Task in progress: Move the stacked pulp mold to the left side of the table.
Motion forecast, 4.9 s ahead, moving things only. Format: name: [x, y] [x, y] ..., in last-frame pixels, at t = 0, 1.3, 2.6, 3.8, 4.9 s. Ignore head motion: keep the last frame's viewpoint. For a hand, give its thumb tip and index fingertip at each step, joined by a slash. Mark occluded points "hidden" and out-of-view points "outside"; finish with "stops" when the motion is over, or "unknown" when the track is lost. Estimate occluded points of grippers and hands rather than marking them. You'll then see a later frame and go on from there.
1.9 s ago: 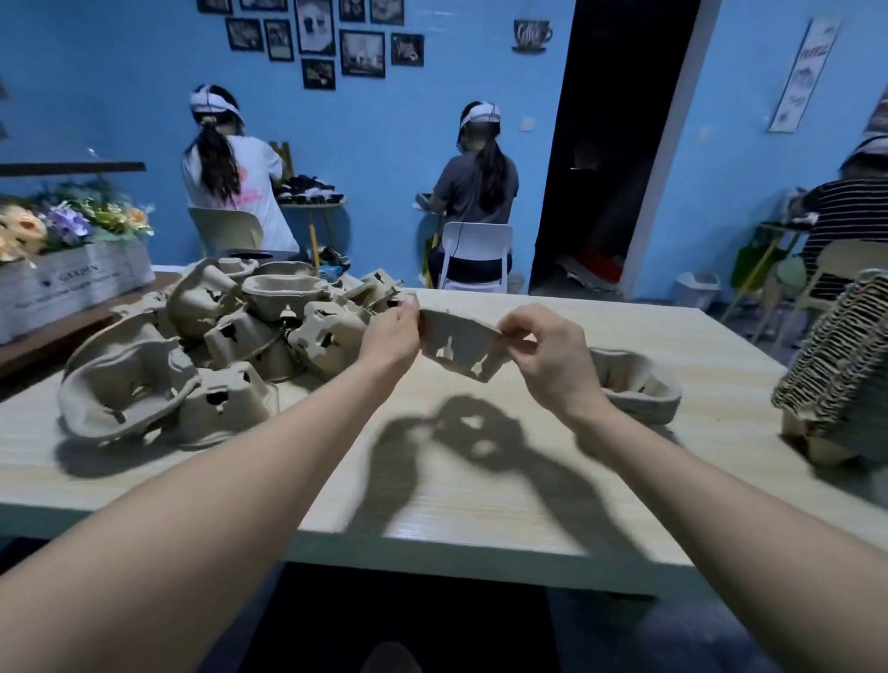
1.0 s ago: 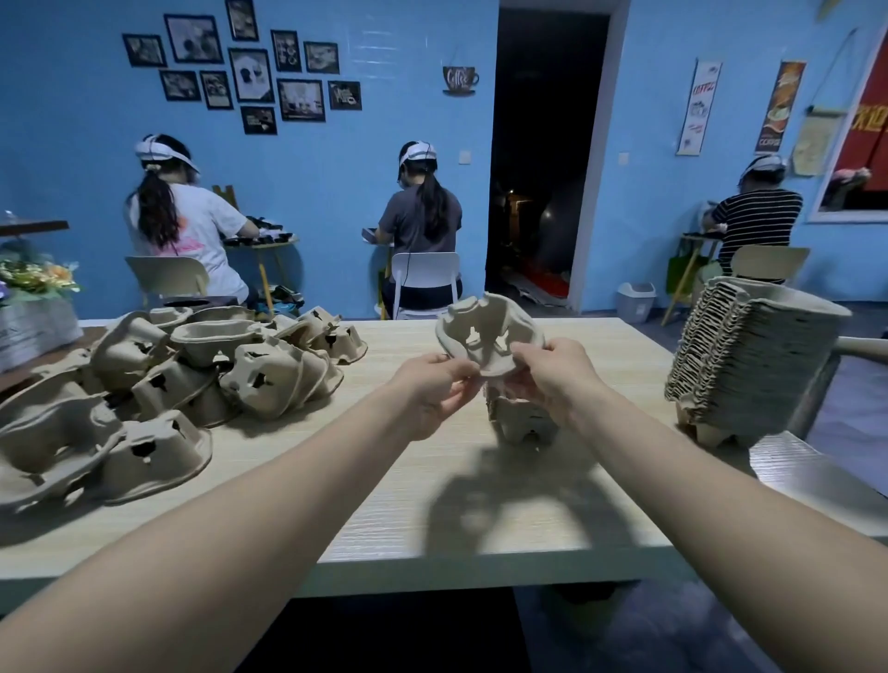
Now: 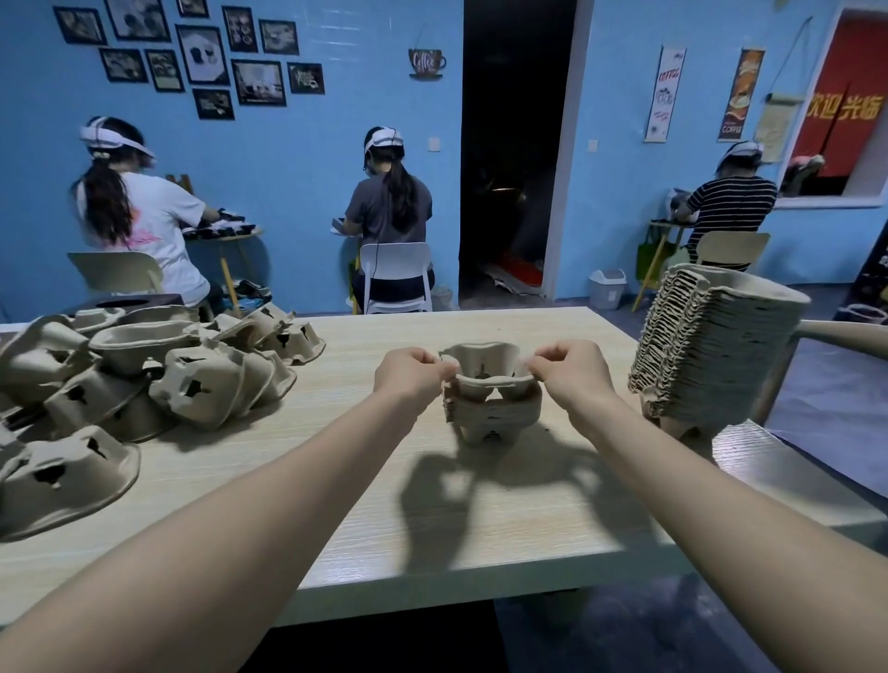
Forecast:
brown pulp cup holder: [488, 372] [513, 381] [513, 381] [513, 381] hidden
brown pulp cup holder: [198, 384] [198, 384] [211, 376] [359, 349] [493, 358]
left hand: [456, 359]/[442, 372] [363, 413]/[355, 387] [205, 383]/[159, 368] [326, 327]/[323, 345] [457, 353]/[454, 371]
right hand: [527, 359]/[528, 360] [408, 383]/[418, 363] [304, 433]/[324, 411] [393, 368]/[393, 368] [546, 361]/[542, 364]

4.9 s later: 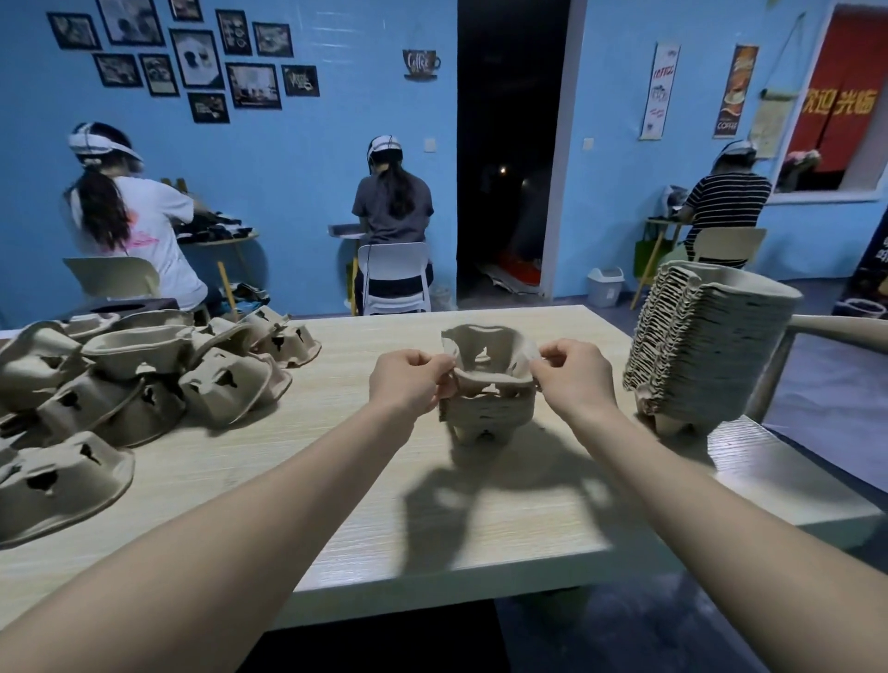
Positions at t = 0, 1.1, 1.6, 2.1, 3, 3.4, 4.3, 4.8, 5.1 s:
brown pulp cup holder: [487, 358] [509, 378] [509, 378] [509, 378] [509, 378] [509, 378] hidden hidden hidden
brown pulp cup holder: [223, 386] [223, 386] [223, 386] [226, 380] [247, 407] [279, 394] [442, 323] [480, 356] [483, 369]
left hand: [450, 354]/[447, 371] [356, 393]/[348, 388] [232, 431]/[211, 413] [236, 383]/[173, 367] [246, 397]/[214, 390] [279, 376]/[262, 379] [405, 340]/[407, 355] [446, 343]/[439, 358] [451, 352]/[450, 370]
right hand: [539, 360]/[535, 364] [420, 367]/[421, 356] [317, 427]/[324, 407] [314, 423]/[322, 414] [315, 414]/[327, 392] [336, 390]/[326, 380] [478, 340]/[488, 334] [521, 347]/[521, 370] [523, 362]/[535, 395]

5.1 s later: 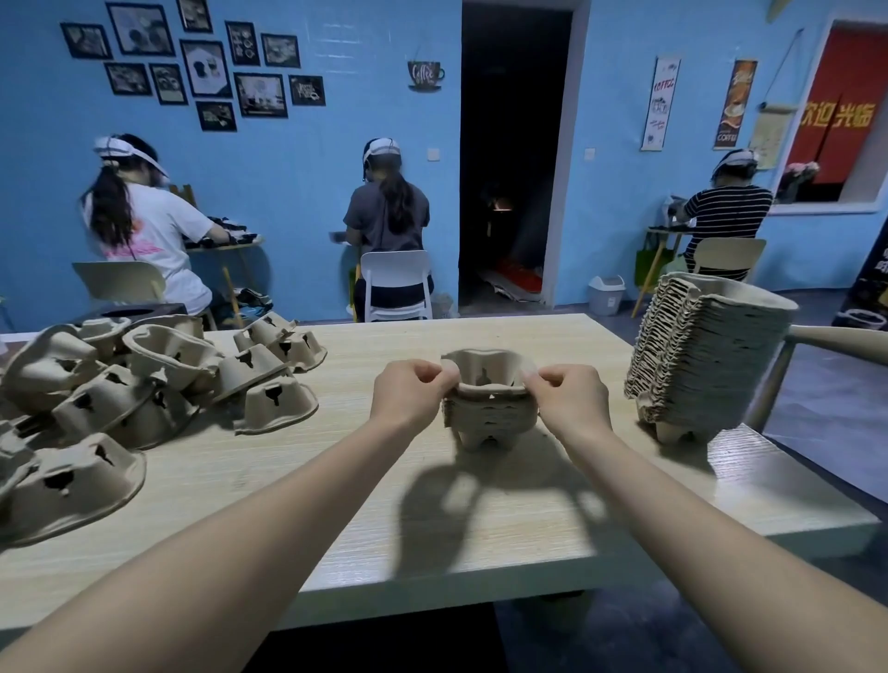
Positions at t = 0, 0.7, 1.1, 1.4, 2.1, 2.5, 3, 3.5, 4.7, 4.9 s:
brown pulp cup holder: [488, 376] [462, 384] [462, 384] [462, 384] [462, 384] [462, 384] [462, 384] hidden hidden hidden
brown pulp cup holder: [275, 404] [275, 404] [275, 404] [275, 404] [275, 403] [292, 414] [304, 403] [389, 350] [489, 377] [488, 378]
left hand: [456, 359]/[456, 377] [398, 387]/[386, 374] [279, 425]/[270, 408] [231, 438]/[222, 423] [242, 440]/[227, 418] [248, 442]/[242, 418] [256, 408]/[256, 413] [343, 353]/[338, 361] [449, 367]/[445, 364] [447, 367]/[443, 365]
right hand: [527, 369]/[538, 402] [455, 366]/[456, 355] [326, 406]/[337, 390] [299, 414]/[314, 396] [284, 397]/[298, 386] [304, 397]/[317, 396] [325, 367]/[332, 392] [435, 356]/[425, 355] [536, 367]/[543, 391] [530, 366]/[524, 389]

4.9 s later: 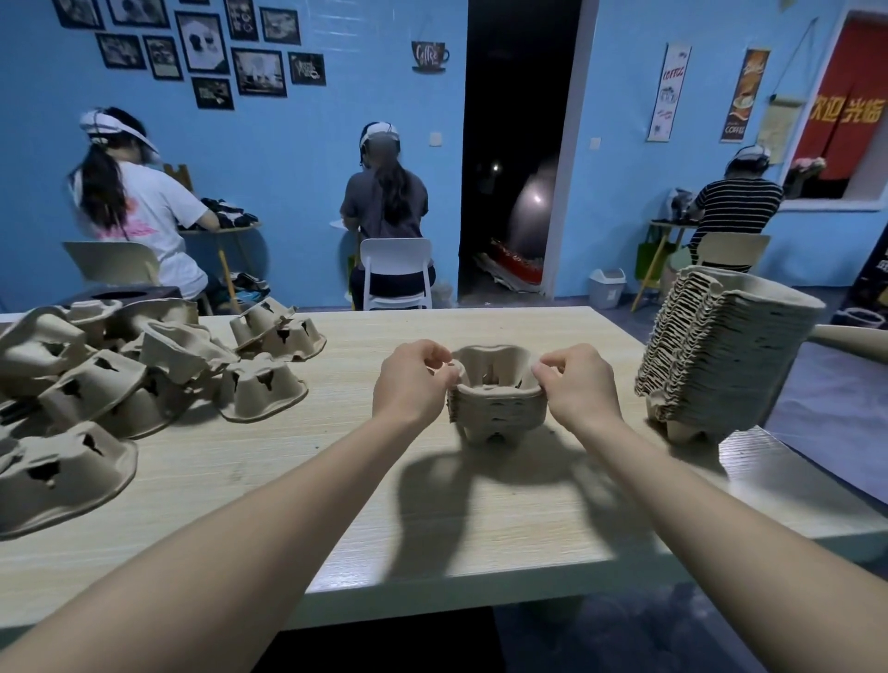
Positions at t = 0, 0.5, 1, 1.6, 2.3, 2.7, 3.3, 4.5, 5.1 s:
brown pulp cup holder: [495, 372] [515, 372] [515, 372] [515, 372] [515, 372] [515, 372] [515, 372] hidden hidden
brown pulp cup holder: [261, 389] [261, 389] [261, 389] [276, 381] [293, 402] [290, 405] [306, 387] [494, 340] [496, 366]
left hand: [453, 360]/[450, 357] [358, 401]/[351, 382] [259, 432]/[254, 411] [281, 375]/[260, 351] [300, 394]/[266, 365] [299, 400]/[263, 375] [290, 345]/[271, 352] [455, 335]/[449, 340] [455, 356]/[449, 365]
right hand: [540, 361]/[534, 384] [407, 363]/[407, 344] [340, 416]/[353, 396] [333, 414]/[346, 408] [333, 416]/[348, 411] [335, 413]/[350, 396] [345, 384]/[342, 384] [543, 343]/[541, 347] [546, 361]/[541, 382]

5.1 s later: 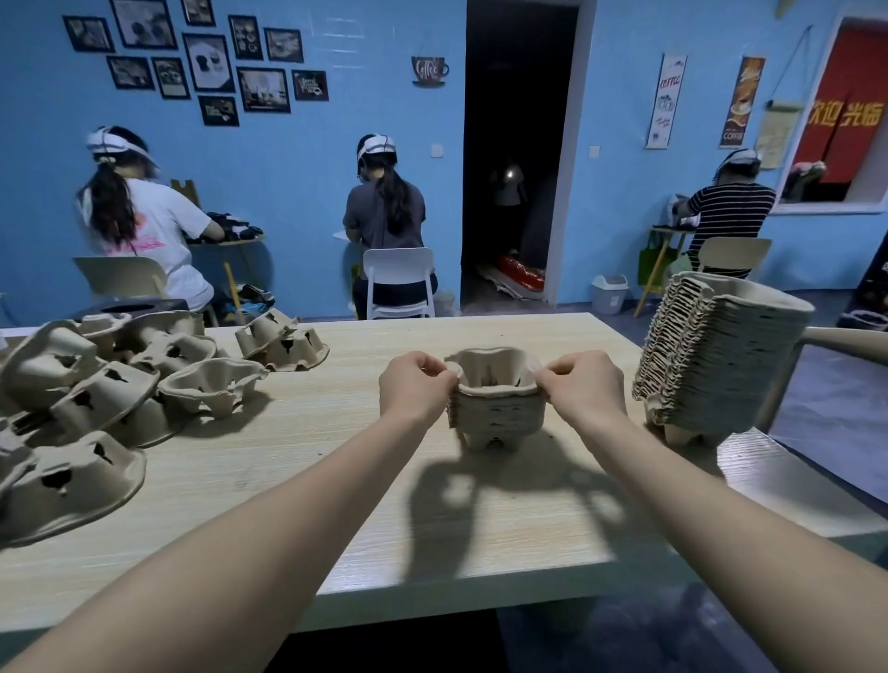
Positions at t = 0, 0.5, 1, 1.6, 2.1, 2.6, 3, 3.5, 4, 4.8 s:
brown pulp cup holder: [212, 386] [212, 386] [212, 386] [218, 380] [243, 386] [280, 416] [319, 424] [333, 378] [400, 363] [496, 361]
left hand: [454, 363]/[449, 372] [396, 384]/[389, 373] [275, 440]/[271, 420] [228, 403]/[223, 373] [245, 391]/[246, 385] [263, 424]/[272, 416] [283, 435]/[298, 428] [302, 390]/[294, 399] [344, 346]/[337, 357] [462, 349]/[449, 344]
right hand: [543, 367]/[539, 387] [455, 363]/[456, 347] [339, 427]/[349, 403] [335, 427]/[347, 417] [334, 427]/[347, 418] [345, 399]/[349, 405] [367, 424]/[358, 435] [372, 372]/[365, 406] [434, 333]/[435, 346] [545, 343]/[536, 358]

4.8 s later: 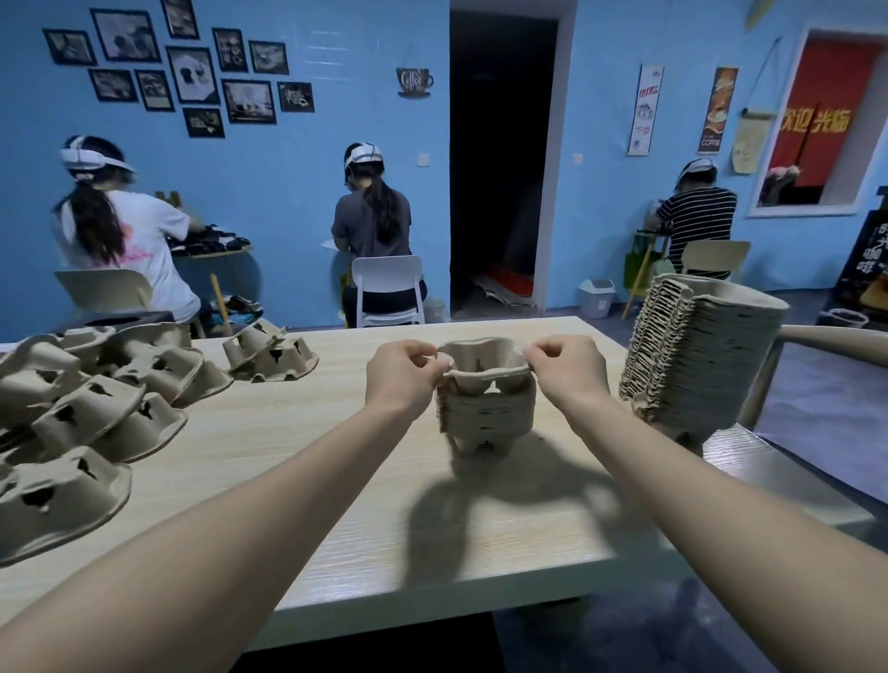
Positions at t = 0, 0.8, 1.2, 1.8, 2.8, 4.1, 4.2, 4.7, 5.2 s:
brown pulp cup holder: [484, 365] [484, 373] [485, 376] [495, 382] stops
brown pulp cup holder: [254, 343] [254, 343] [254, 343] [254, 343] [253, 338] [270, 340] [277, 344] [289, 372] [282, 357]
brown pulp cup holder: [284, 359] [284, 359] [284, 359] [284, 359] [284, 359] [294, 358] [300, 363] [311, 397] [305, 417]
left hand: [450, 354]/[437, 349] [453, 370]/[452, 381] [461, 376]/[450, 391] [326, 395]/[316, 371] [278, 347]/[263, 328] [271, 344]/[273, 344] [276, 348]/[278, 348] [286, 382]/[291, 378] [241, 345]/[251, 341]
right hand: [532, 346]/[523, 362] [522, 362]/[529, 389] [525, 370]/[533, 392] [356, 370]/[358, 353] [327, 391]/[334, 387] [329, 391]/[334, 384] [329, 392]/[334, 385] [336, 387]/[344, 375] [319, 366]/[322, 352]

